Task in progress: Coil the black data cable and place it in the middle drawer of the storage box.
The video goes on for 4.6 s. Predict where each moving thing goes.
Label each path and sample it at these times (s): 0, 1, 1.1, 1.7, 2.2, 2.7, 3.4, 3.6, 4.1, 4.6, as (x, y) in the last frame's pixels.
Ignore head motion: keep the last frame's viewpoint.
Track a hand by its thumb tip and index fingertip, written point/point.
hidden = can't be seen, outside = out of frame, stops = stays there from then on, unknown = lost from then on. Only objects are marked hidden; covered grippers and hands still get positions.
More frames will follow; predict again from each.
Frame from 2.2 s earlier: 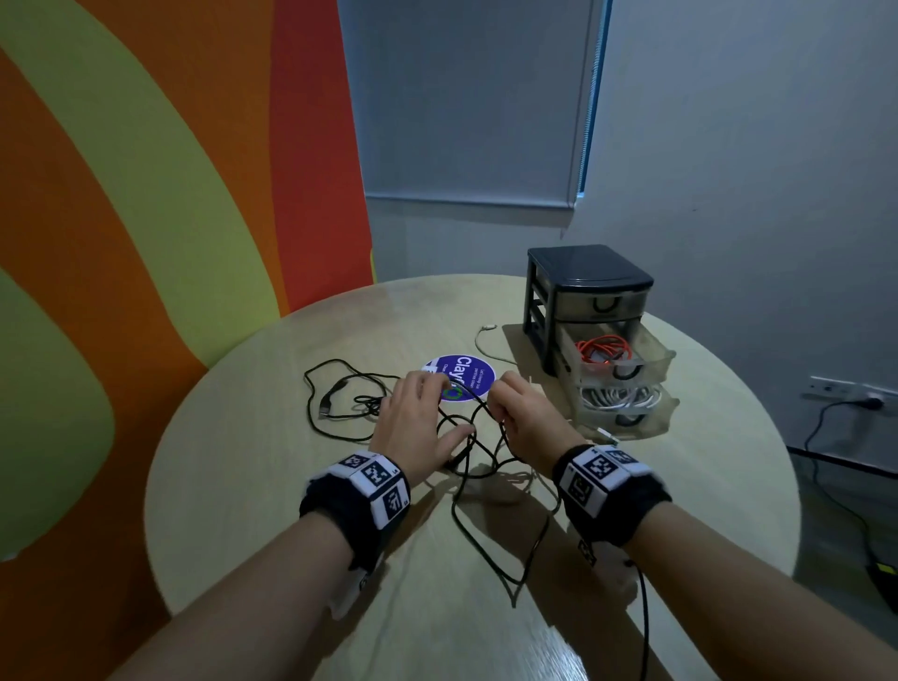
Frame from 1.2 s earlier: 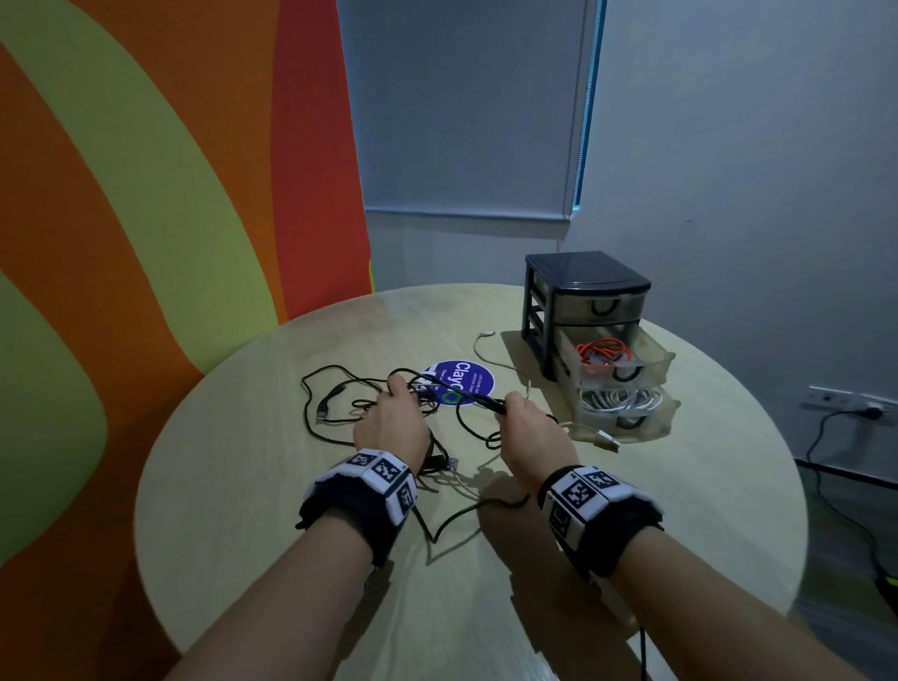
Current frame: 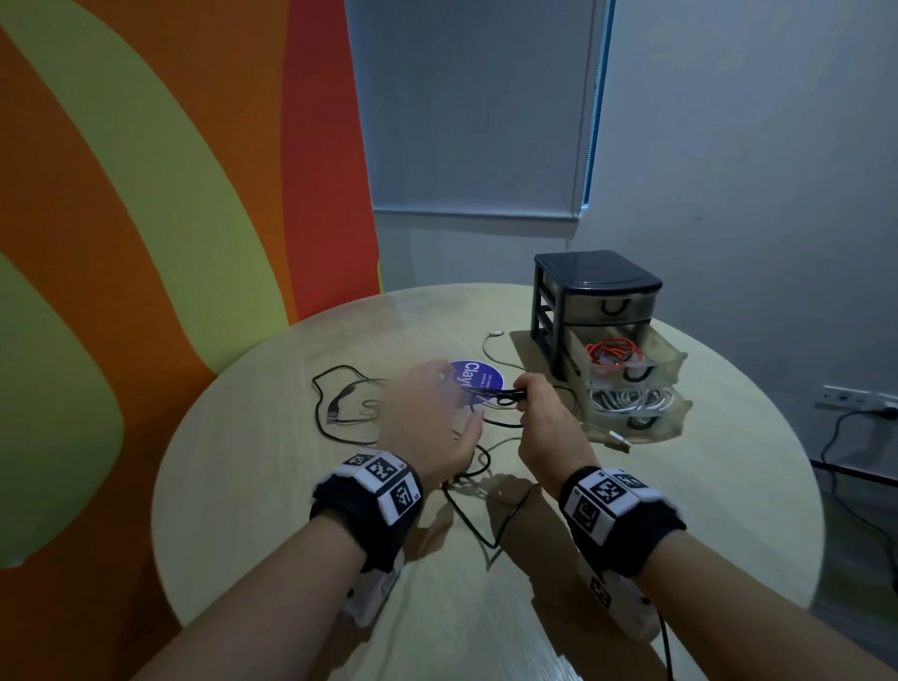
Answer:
black data cable: (491, 421) (509, 459) (520, 463) (532, 449) (510, 476) (478, 419) (461, 388) (447, 346) (483, 343) (489, 328)
left hand: (477, 413)/(456, 411) (454, 399)/(437, 414) (449, 392)/(435, 403) (414, 382)/(397, 384) (422, 438)/(423, 412) (387, 318)/(390, 334) (362, 248)/(379, 243) (395, 242)/(417, 240) (449, 266)/(465, 260) (486, 324)/(486, 357)
right hand: (534, 421)/(511, 386) (615, 415)/(609, 411) (650, 405)/(639, 408) (668, 368)/(647, 364) (525, 411)/(500, 415) (518, 468)/(491, 419) (489, 388)/(492, 350) (442, 373)/(446, 348) (465, 352)/(456, 355) (479, 272)/(470, 280)

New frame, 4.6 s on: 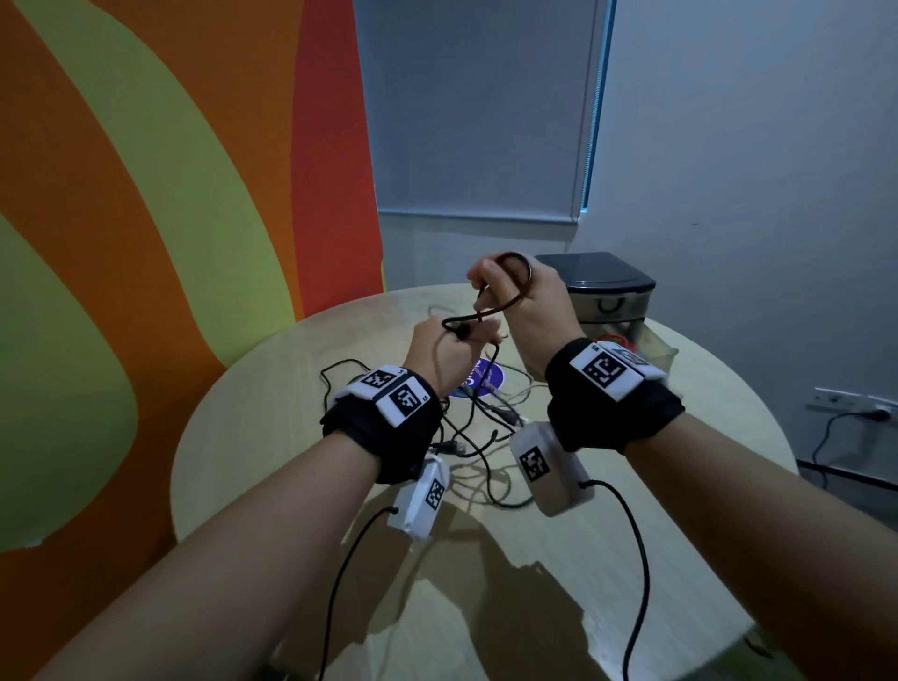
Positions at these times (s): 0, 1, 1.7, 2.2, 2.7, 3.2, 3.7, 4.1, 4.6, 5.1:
black data cable: (491, 320) (425, 244) (433, 242) (447, 271) (494, 336) (474, 295) (431, 309) (439, 330) (427, 329) (435, 325)
left hand: (489, 317)/(488, 347) (388, 173)/(422, 184) (395, 197)/(424, 212) (433, 232)/(442, 259) (479, 360)/(478, 370) (465, 287)/(483, 303) (401, 295)/(419, 307) (350, 323)/(371, 331) (331, 312)/(353, 324) (414, 297)/(434, 316)
right hand: (483, 268)/(475, 275) (521, 431)/(514, 440) (486, 402)/(505, 394) (459, 381)/(460, 392) (475, 314)/(477, 316) (481, 361)/(477, 376) (512, 347)/(516, 348) (564, 322)/(559, 332) (560, 337)/(565, 346) (482, 392)/(488, 378)

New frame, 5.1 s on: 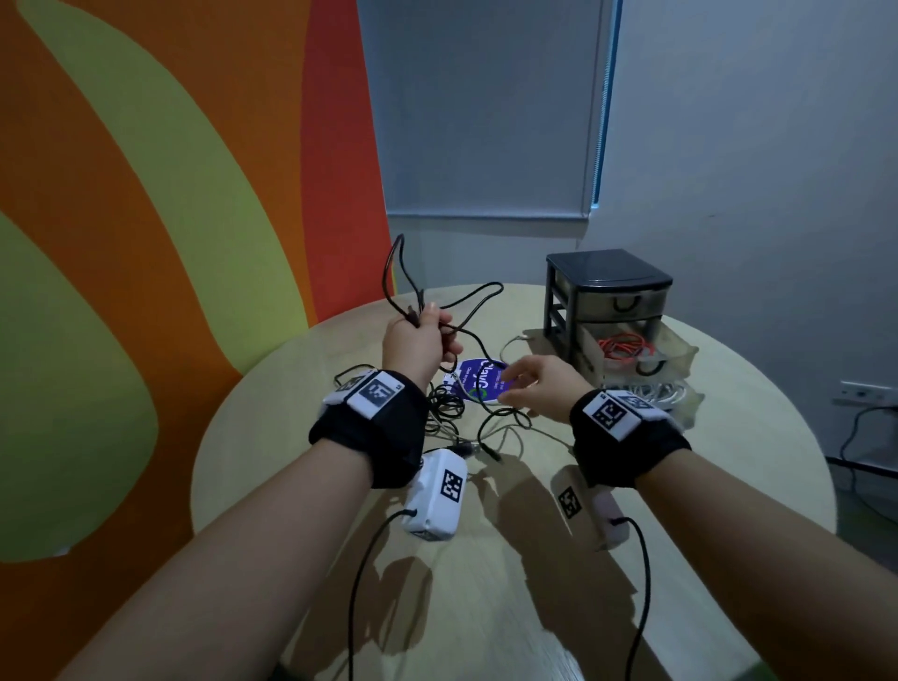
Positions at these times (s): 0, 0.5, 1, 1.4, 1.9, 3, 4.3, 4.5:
black data cable: (449, 330) (453, 316) (442, 350) (464, 382) (493, 398) (501, 411) (506, 424) (509, 432)
left hand: (427, 302)/(448, 321) (437, 290)/(453, 312) (391, 315)/(413, 332) (410, 367)/(406, 384) (508, 369)/(500, 387) (510, 360)/(508, 390) (429, 319)/(440, 338) (478, 329)/(488, 348)
right hand: (497, 396)/(504, 382) (512, 378)/(513, 385) (550, 382)/(544, 391) (549, 366)/(539, 366) (527, 365)/(528, 358) (515, 342)/(546, 360) (576, 395)/(586, 387) (512, 362)/(502, 375)

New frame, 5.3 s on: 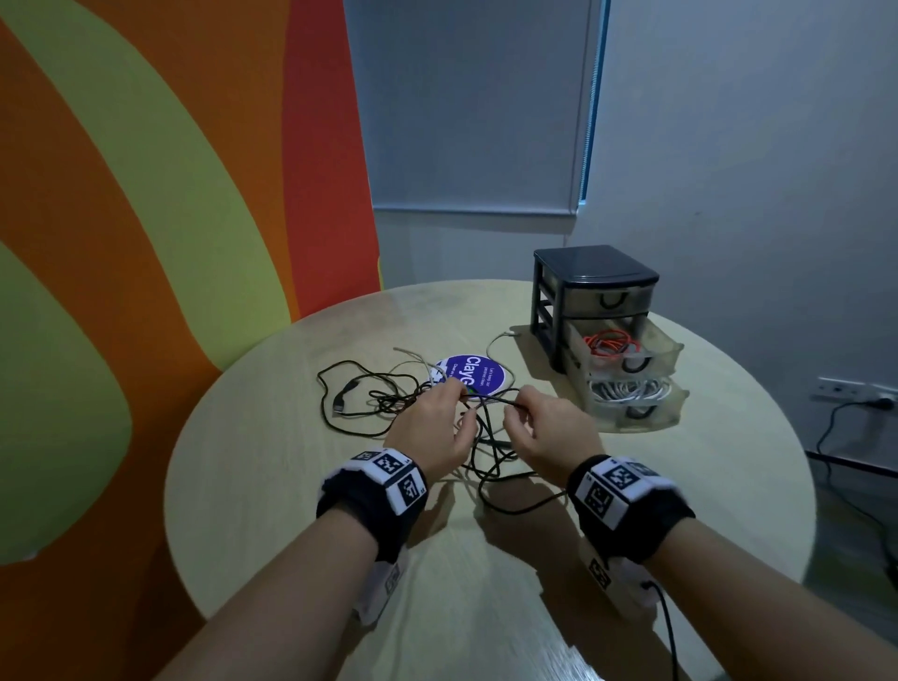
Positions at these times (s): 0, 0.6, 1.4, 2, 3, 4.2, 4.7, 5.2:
black data cable: (491, 442) (504, 434) (505, 468) (488, 458) (484, 447) (482, 429) (479, 432) (477, 440)
left hand: (472, 401)/(465, 393) (470, 388)/(452, 372) (496, 428)/(494, 427) (480, 397)/(479, 383) (465, 380)/(462, 393) (457, 381)/(450, 367) (442, 380)/(440, 369) (452, 379)/(452, 375)
right hand: (508, 400)/(517, 415) (529, 351)/(530, 368) (491, 386)/(496, 419) (470, 399)/(475, 374) (478, 412)/(482, 398) (475, 438)/(493, 438) (461, 429)/(497, 449) (479, 445)/(489, 423)

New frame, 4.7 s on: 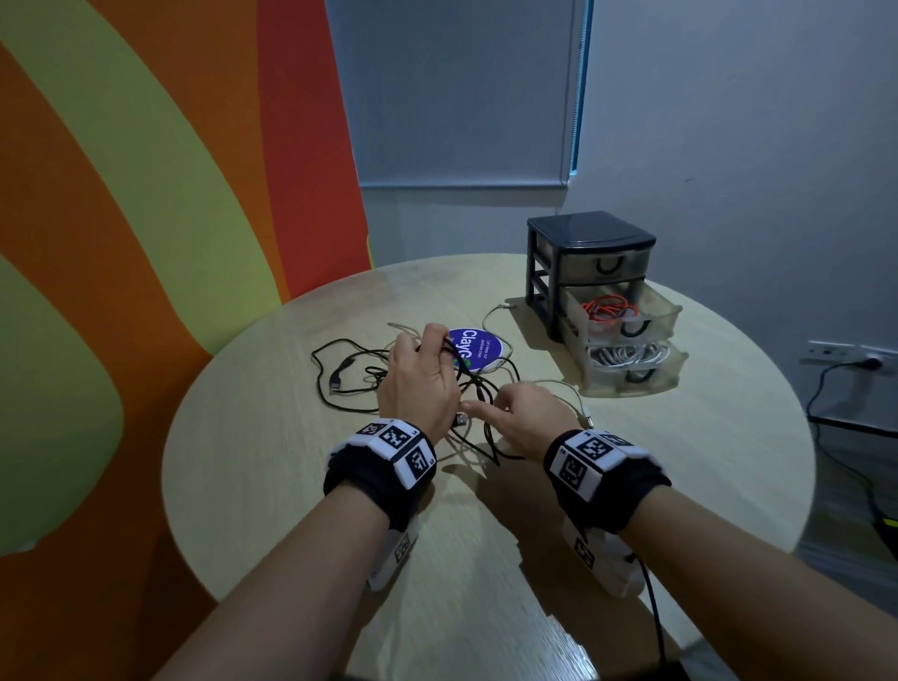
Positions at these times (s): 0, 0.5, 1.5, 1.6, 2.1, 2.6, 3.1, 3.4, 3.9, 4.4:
black data cable: (480, 400) (478, 408) (488, 406) (487, 407) (479, 427) (498, 384) (489, 393) (493, 408) (495, 420) (494, 421)
left hand: (440, 349)/(438, 339) (451, 345)/(451, 344) (437, 373)/(439, 332) (441, 375)/(445, 348) (453, 372)/(445, 353) (513, 400)/(513, 373) (464, 379)/(453, 380) (486, 387)/(472, 396) (498, 390)/(488, 388) (493, 383)/(485, 384)
right hand: (462, 399)/(498, 417) (480, 414)/(489, 392) (494, 376)/(500, 385) (492, 378)/(495, 388) (458, 385)/(475, 396) (513, 355)/(512, 358) (525, 351)/(518, 354) (544, 375)/(535, 354) (510, 388)/(518, 365) (509, 383)/(506, 367)

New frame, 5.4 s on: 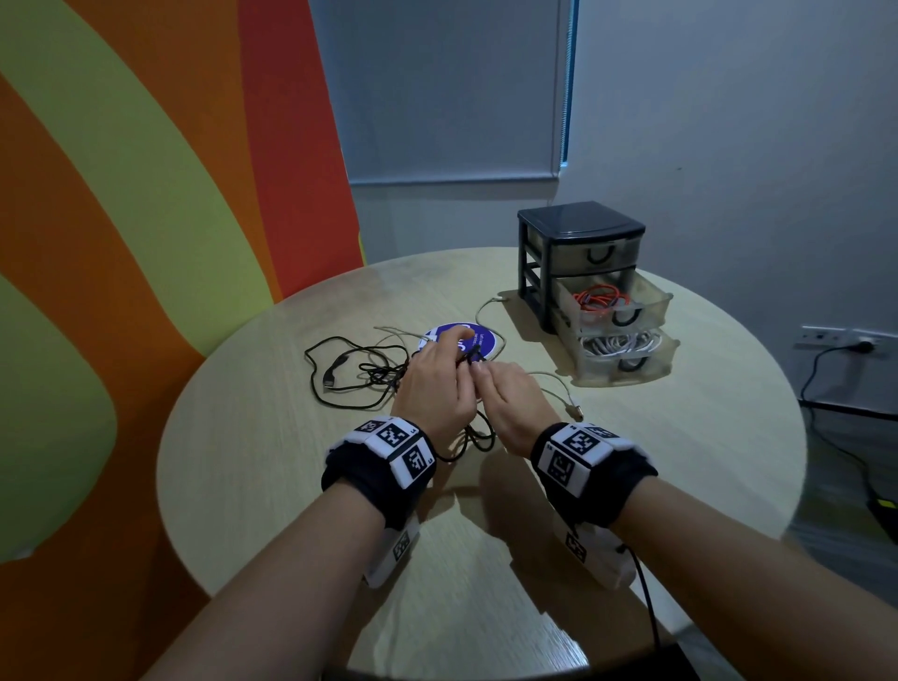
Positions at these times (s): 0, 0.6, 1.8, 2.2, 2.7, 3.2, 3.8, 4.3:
black data cable: (477, 421) (487, 415) (505, 398) (520, 397) (501, 376) (504, 393) (514, 392) (491, 377)
left hand: (467, 363)/(467, 332) (488, 374)/(489, 354) (522, 435)/(535, 433) (532, 442)/(502, 454) (437, 360)/(423, 368) (461, 381)/(481, 372) (510, 435)/(484, 433) (457, 372)/(451, 355)
right hand: (474, 358)/(466, 392) (485, 345)/(486, 361) (521, 341)/(510, 359) (546, 311)/(537, 327) (573, 298)/(583, 331) (575, 315)/(562, 330) (536, 315)/(521, 334) (528, 332)/(518, 358)

